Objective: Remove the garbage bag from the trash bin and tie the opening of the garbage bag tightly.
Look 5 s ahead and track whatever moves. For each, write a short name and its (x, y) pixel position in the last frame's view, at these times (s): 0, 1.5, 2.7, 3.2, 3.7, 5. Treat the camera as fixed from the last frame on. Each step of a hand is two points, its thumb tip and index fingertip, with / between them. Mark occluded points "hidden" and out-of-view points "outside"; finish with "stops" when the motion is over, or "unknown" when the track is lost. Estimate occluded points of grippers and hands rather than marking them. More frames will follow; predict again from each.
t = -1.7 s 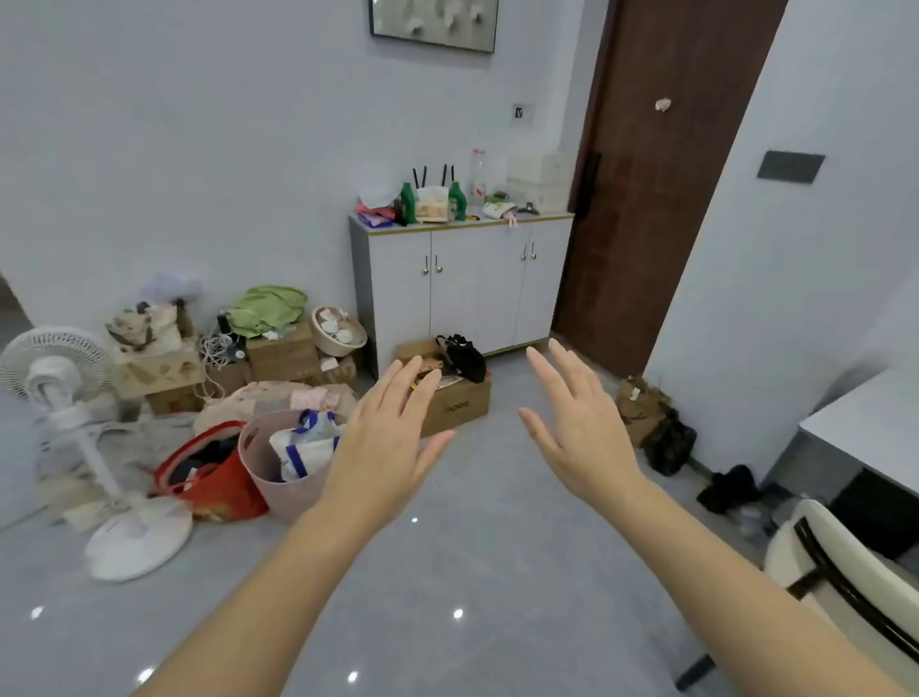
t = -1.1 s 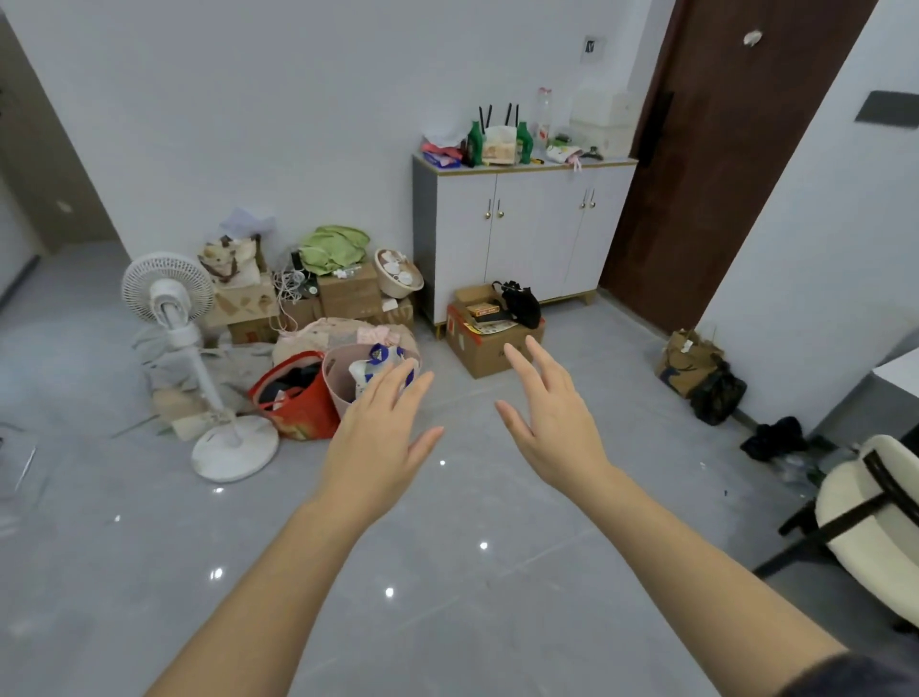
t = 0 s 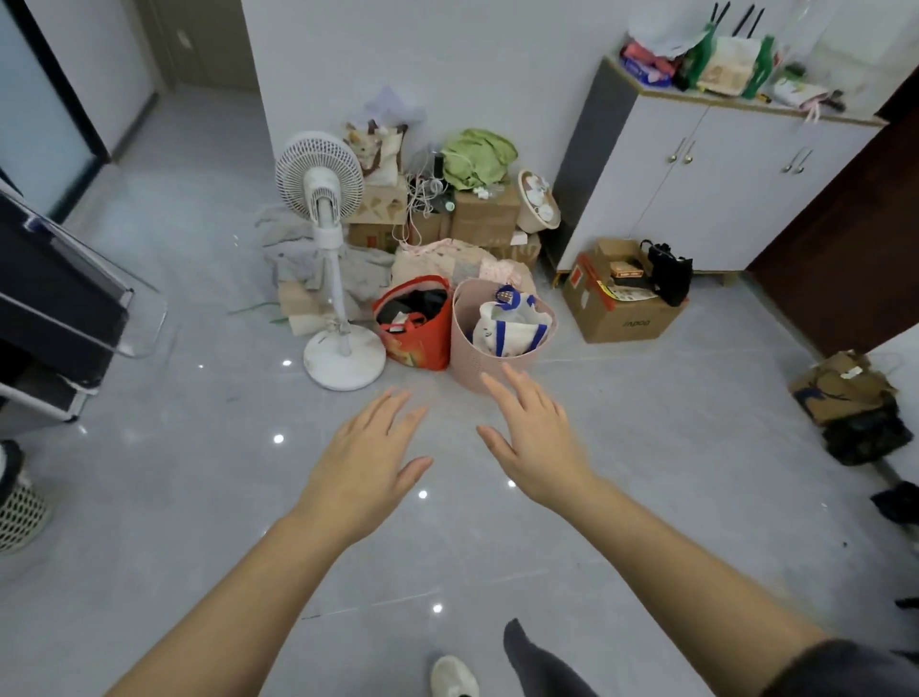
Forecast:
white plastic bin rim ring: hidden outside outside outside outside (121, 489)
left hand: (430, 454)/(421, 404) outside outside outside outside (67, 499)/(68, 494)
right hand: (480, 420)/(485, 369) outside outside outside outside/(5, 450) (185, 473)/(190, 470)

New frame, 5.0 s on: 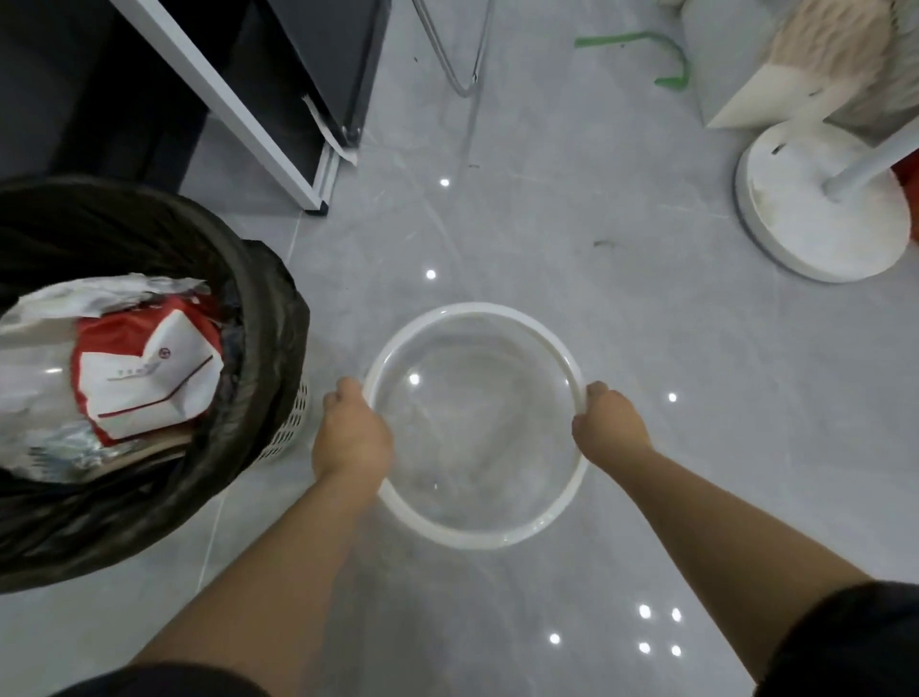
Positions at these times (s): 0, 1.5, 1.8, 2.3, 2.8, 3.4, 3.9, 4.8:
white plastic bin rim ring: (475, 425) (427, 416) stops
black garbage bag with trash: (122, 377) (81, 374) (70, 386) (60, 388) (57, 379) (89, 369) (112, 358) (122, 355)
left hand: (362, 412)/(356, 396) (230, 485)/(244, 459) (223, 538)/(222, 547) (46, 540)/(52, 530) (48, 547)/(22, 547) outside outside outside
right hand: (591, 416)/(588, 406) (286, 414)/(276, 427) (276, 420)/(258, 430) (211, 412)/(189, 406) (186, 350)/(175, 353) (210, 311)/(168, 299) (252, 268)/(224, 261) (261, 250)/(257, 269)

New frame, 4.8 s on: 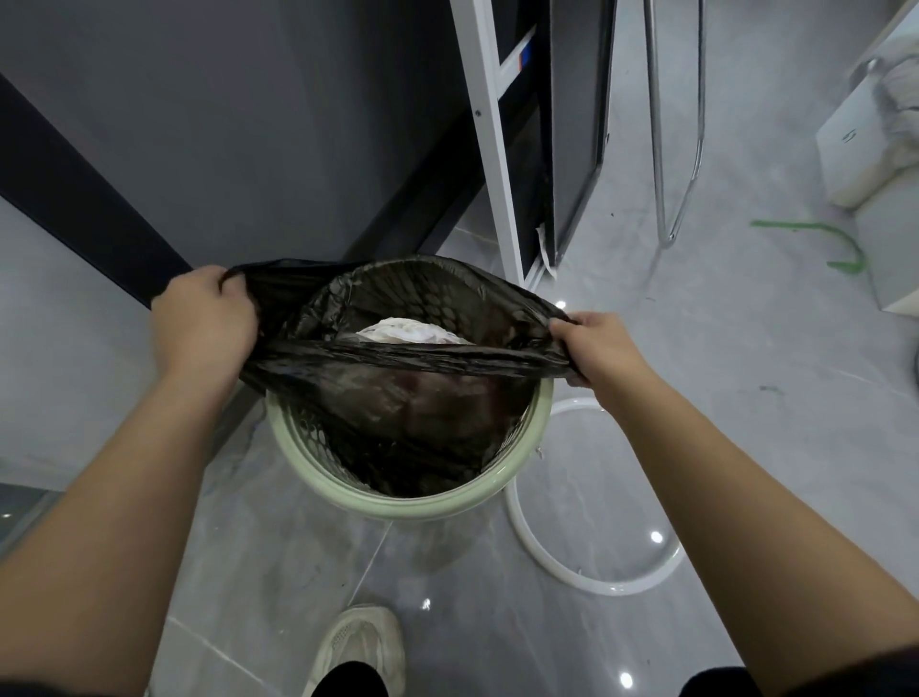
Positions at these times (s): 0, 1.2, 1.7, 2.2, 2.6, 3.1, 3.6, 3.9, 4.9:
black garbage bag with trash: (409, 374) (413, 352) (420, 388) (423, 394) (425, 382) (431, 390) (428, 390) (423, 395) (414, 408)
left hand: (224, 272)/(242, 301) (305, 213)/(322, 218) (397, 392)/(389, 397) (342, 333)/(334, 343) (457, 379)/(445, 344) (414, 370)/(402, 366) (412, 326)/(393, 334) (425, 319)/(433, 314) (393, 331)/(418, 319)
right hand: (551, 326)/(549, 337) (525, 281)/(508, 275) (464, 360)/(485, 355) (504, 308)/(526, 315) (511, 275)/(496, 291) (526, 349)/(544, 326) (523, 311)/(539, 311) (446, 355)/(429, 328) (411, 375)/(423, 374)

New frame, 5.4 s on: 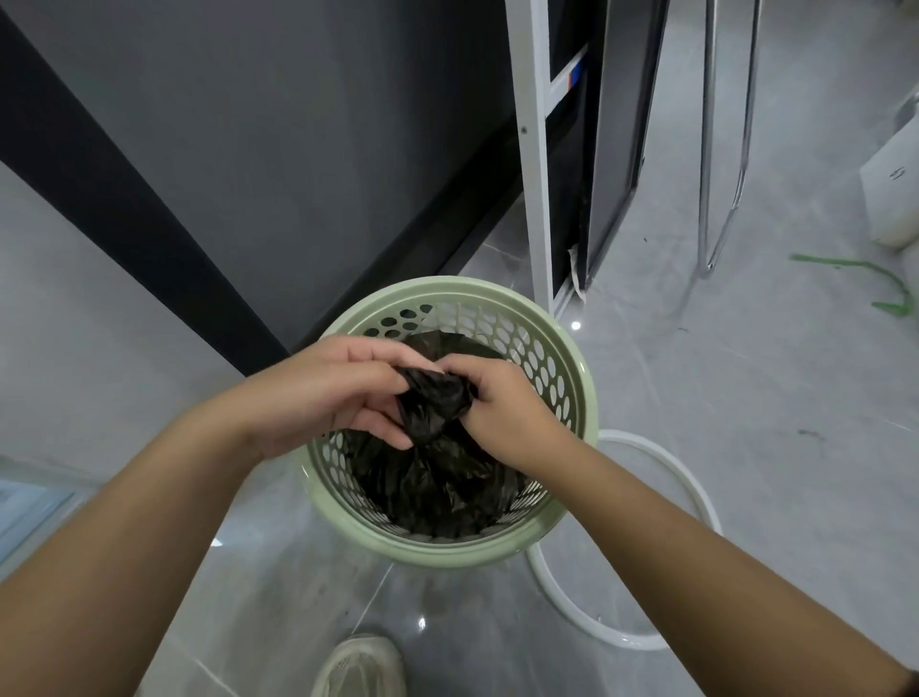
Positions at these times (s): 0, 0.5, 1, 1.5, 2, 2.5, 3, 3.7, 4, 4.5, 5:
white plastic bin rim ring: (623, 540) (623, 540) (623, 540) (623, 540) (623, 540) (604, 527) (600, 499) (623, 345) (456, 397) (423, 404) (418, 395)
black garbage bag with trash: (435, 443) (440, 424) (477, 350) (717, 282) outside (915, 634) (910, 640) outside (805, 572) (694, 542) (658, 537)
left hand: (409, 389)/(451, 386) (407, 402)/(399, 349) (345, 331)/(361, 290) (487, 205)/(508, 202) (762, 428)/(747, 430) (563, 564)/(541, 564) (560, 527)/(528, 511) (520, 299)/(495, 285) (334, 377)/(308, 364) (301, 404)/(277, 397) (319, 409)/(287, 371)
right hand: (444, 395)/(416, 387) (464, 333)/(442, 347) (557, 194)/(532, 172) outside outside outside outside outside (880, 449)/outside (742, 427)/(786, 474) (710, 435)/(750, 476)

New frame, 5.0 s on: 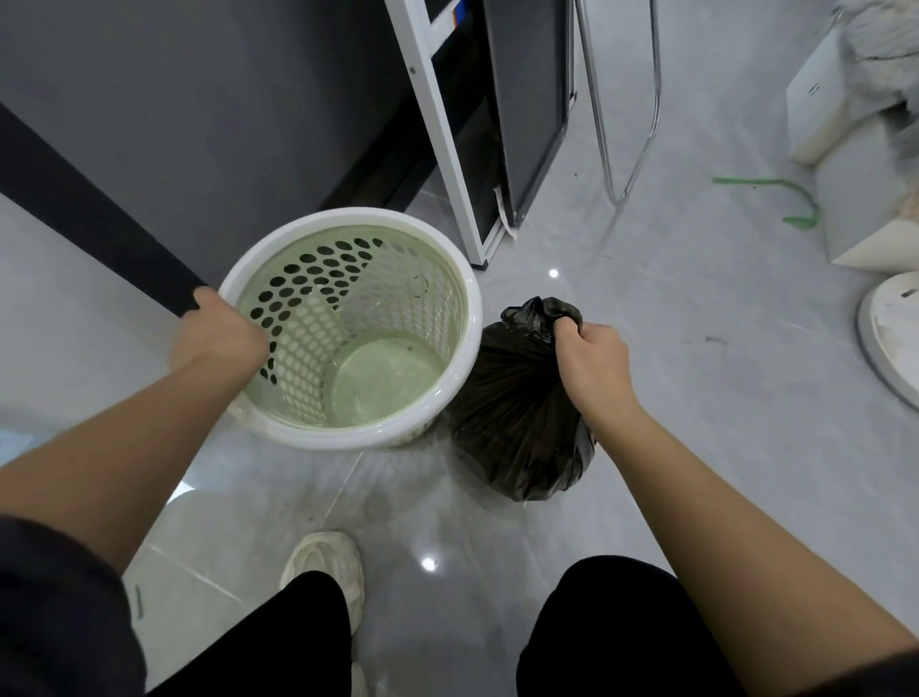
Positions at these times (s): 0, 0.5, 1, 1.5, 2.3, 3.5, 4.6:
white plastic bin rim ring: (349, 328) (351, 327) (327, 315) (314, 311) stops
black garbage bag with trash: (521, 407) (517, 409) (542, 399) (552, 405) (555, 409) (544, 416) (529, 445)
left hand: (244, 337)/(214, 307) (267, 315)/(220, 267) (476, 341)/(480, 278) (464, 341)/(479, 283) (594, 399)/(587, 389) (573, 363)/(572, 365) (497, 369)/(490, 361)
right hand: (563, 324)/(584, 348) (550, 335)/(566, 359) (599, 330)/(618, 354) (598, 329)/(612, 360) (578, 346)/(575, 349) (509, 406)/(523, 391) (543, 387)/(538, 414)

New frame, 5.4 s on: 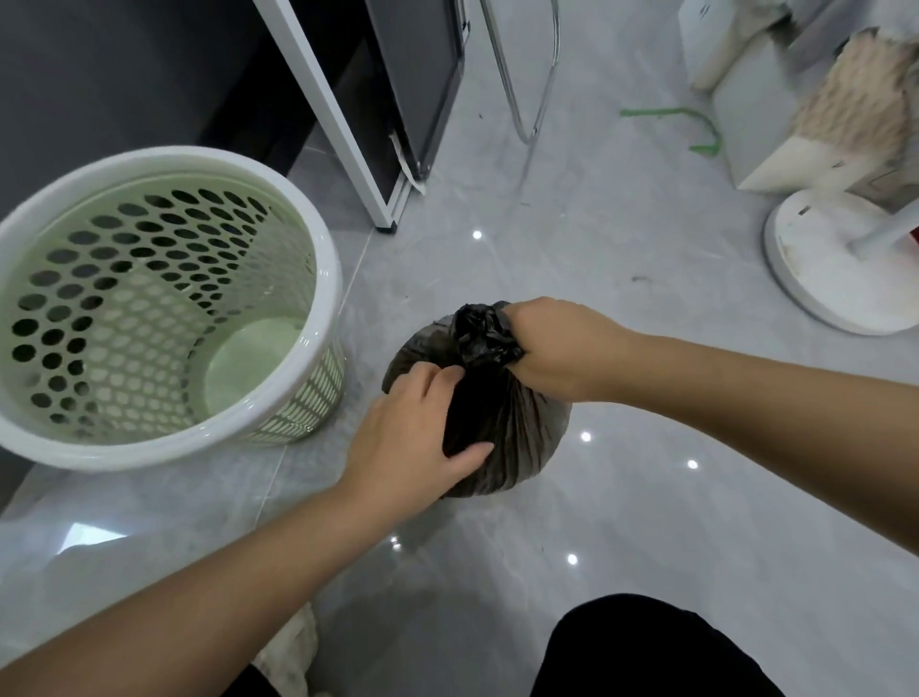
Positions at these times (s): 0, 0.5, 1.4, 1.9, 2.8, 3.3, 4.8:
black garbage bag with trash: (478, 402) (466, 395) (462, 385) (467, 402) (456, 381) (455, 396) (456, 399)
left hand: (483, 439)/(458, 375) (477, 384)/(452, 371) (457, 393)/(438, 361) (438, 392)/(415, 351) (422, 381)/(410, 344) (428, 385)/(412, 338) (429, 369)/(410, 313)
right hand: (505, 347)/(509, 351) (493, 338)/(484, 319) (465, 334)/(484, 339) (464, 330)/(508, 344) (455, 323)/(476, 330) (459, 314)/(492, 335) (451, 323)/(484, 348)

